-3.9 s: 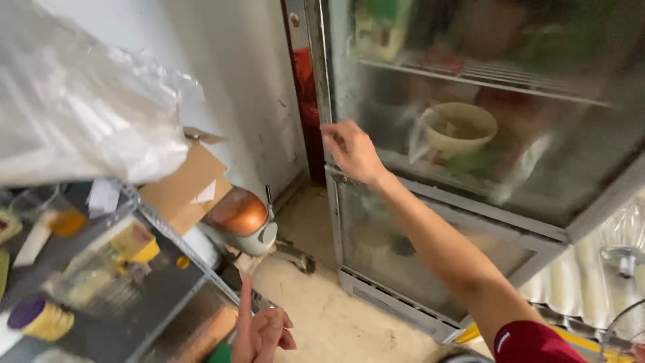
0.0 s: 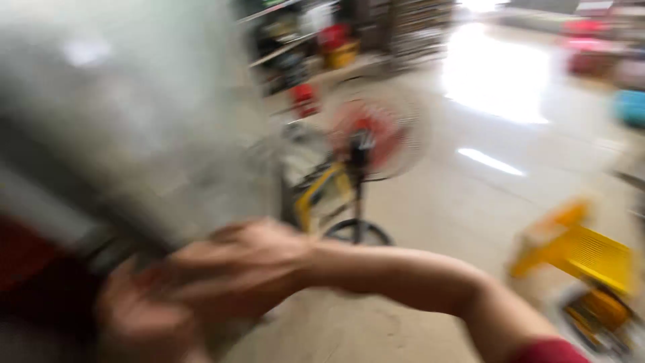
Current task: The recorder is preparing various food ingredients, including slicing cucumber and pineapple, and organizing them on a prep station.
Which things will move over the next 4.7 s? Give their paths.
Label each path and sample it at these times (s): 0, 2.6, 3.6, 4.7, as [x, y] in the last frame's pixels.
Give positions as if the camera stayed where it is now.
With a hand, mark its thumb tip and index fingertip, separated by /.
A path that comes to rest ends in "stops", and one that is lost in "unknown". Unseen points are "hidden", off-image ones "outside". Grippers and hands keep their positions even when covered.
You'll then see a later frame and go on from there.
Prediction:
upper glass fridge door: [141, 121] hidden [388, 59] [388, 59]
right hand: [212, 308]/[168, 299] [533, 134]/[534, 120] [524, 50]/[516, 51] [218, 210]/[188, 205]

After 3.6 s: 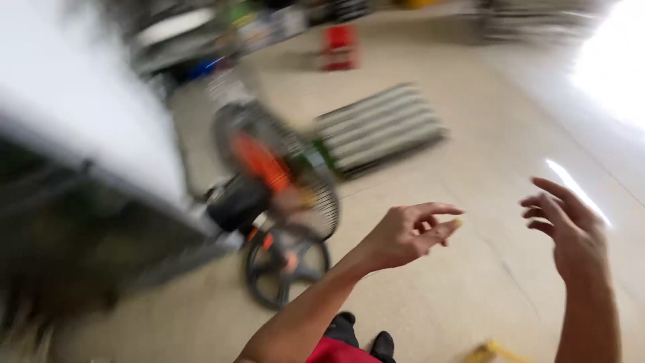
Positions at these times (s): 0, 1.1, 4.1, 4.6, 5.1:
upper glass fridge door: [61, 217] [61, 217] outside outside hidden
cream plastic tub of pineapple: hidden outside hidden hidden [324, 354]
left hand: [452, 232]/[459, 220] outside unknown
right hand: [543, 200]/[533, 186] outside outside outside outside

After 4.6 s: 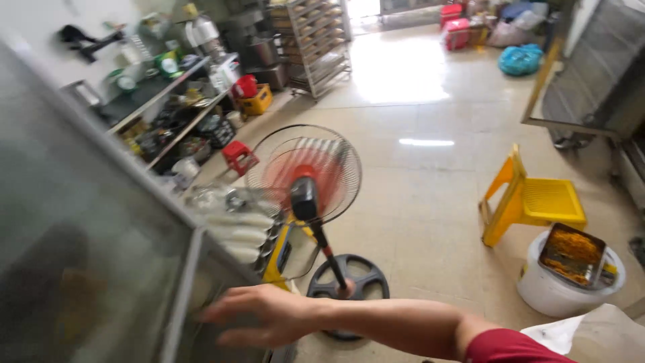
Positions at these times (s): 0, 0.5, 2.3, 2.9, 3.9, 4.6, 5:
cream plastic tub of pineapple: hidden [417, 177] outside outside outside outside outside
right hand: [227, 345]/[205, 322] [436, 163]/[438, 168] outside outside outside outside outside

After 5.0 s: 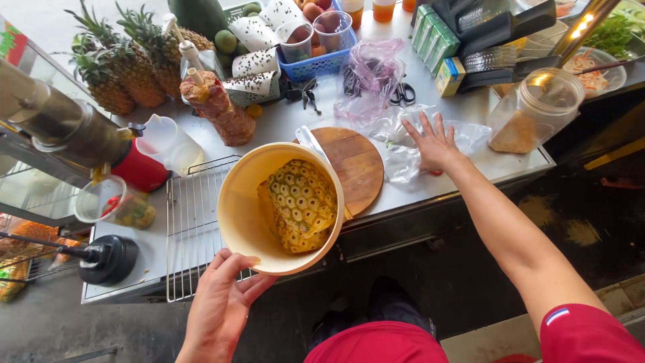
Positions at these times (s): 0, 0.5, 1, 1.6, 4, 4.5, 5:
cream plastic tub of pineapple: [280, 208] [299, 121] [335, 70] [343, 52] [343, 52] hidden hidden
bunch of pink and clear plastic bags: [403, 121] [388, 108] [436, 135] [385, 100] hidden [119, 313] outside
left hand: [250, 259]/[247, 252] [275, 166]/[271, 164] [319, 93]/[316, 96] [359, 97]/[377, 111] unknown
right hand: [422, 167]/[403, 121] [378, 98]/[368, 87] [449, 115]/[445, 110] [389, 90]/[396, 69] outside [219, 294]/[147, 283] outside

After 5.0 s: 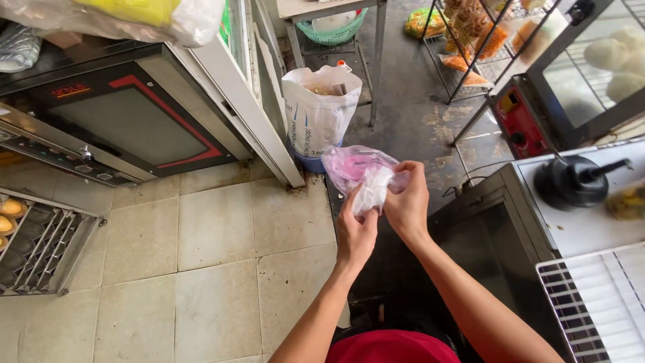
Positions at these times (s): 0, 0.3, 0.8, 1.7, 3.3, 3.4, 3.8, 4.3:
bunch of pink and clear plastic bags: [363, 176] [309, 95] [332, 32] [366, 49] hidden hidden hidden hidden
metal wire rack: [600, 302] [600, 302] [600, 302] [600, 302] hidden outside outside outside
left hand: [370, 204]/[356, 180] [329, 146]/[320, 132] [303, 112]/[302, 114] [415, 80]/[422, 88] [497, 71]/[509, 86] [484, 46]/[497, 60] [433, 52]/[444, 60] [438, 69]/[448, 78]
right hand: [378, 184]/[398, 168] [323, 136]/[326, 109] [339, 77]/[344, 70] [492, 85]/[490, 84] unknown

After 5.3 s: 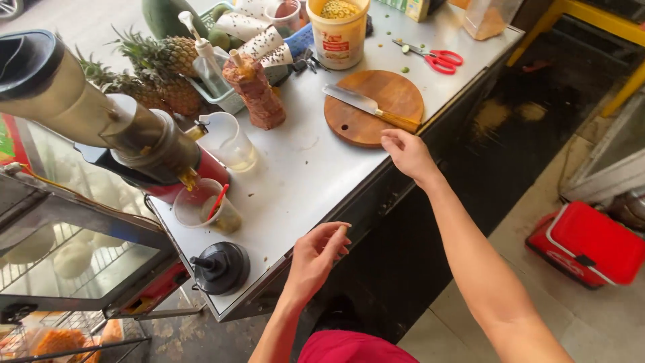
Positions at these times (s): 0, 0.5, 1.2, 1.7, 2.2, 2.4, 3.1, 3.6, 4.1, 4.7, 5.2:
kitchen knife with wooden handle: [369, 107] [361, 106] [414, 66] [403, 55] [409, 36] [395, 48] [367, 108] [379, 115] [363, 121] [381, 124] [400, 66]
peeled pineapple piece: [340, 9] [340, 9] [341, 16] outside [362, 116] [366, 109] [364, 108] [364, 108] [365, 109] [362, 118] [359, 104]
left hand: [336, 230]/[343, 224] [357, 111]/[360, 112] [355, 33]/outside outside [340, 99]/[350, 121] [348, 93]/[344, 117] [353, 100]/[340, 111] [353, 102]/[341, 111] [352, 103]/[340, 107] [347, 110]/[338, 117] [365, 91]/[339, 95]
right hand: [381, 139]/[379, 133] [391, 110]/[392, 100] [445, 64]/[439, 75] [433, 48]/[427, 58] [434, 45]/[428, 46] [429, 59]/[418, 49] [408, 99]/[394, 92] [423, 105]/[409, 102] [397, 110]/[387, 107] [422, 110]/[411, 109] [438, 60]/[426, 62]

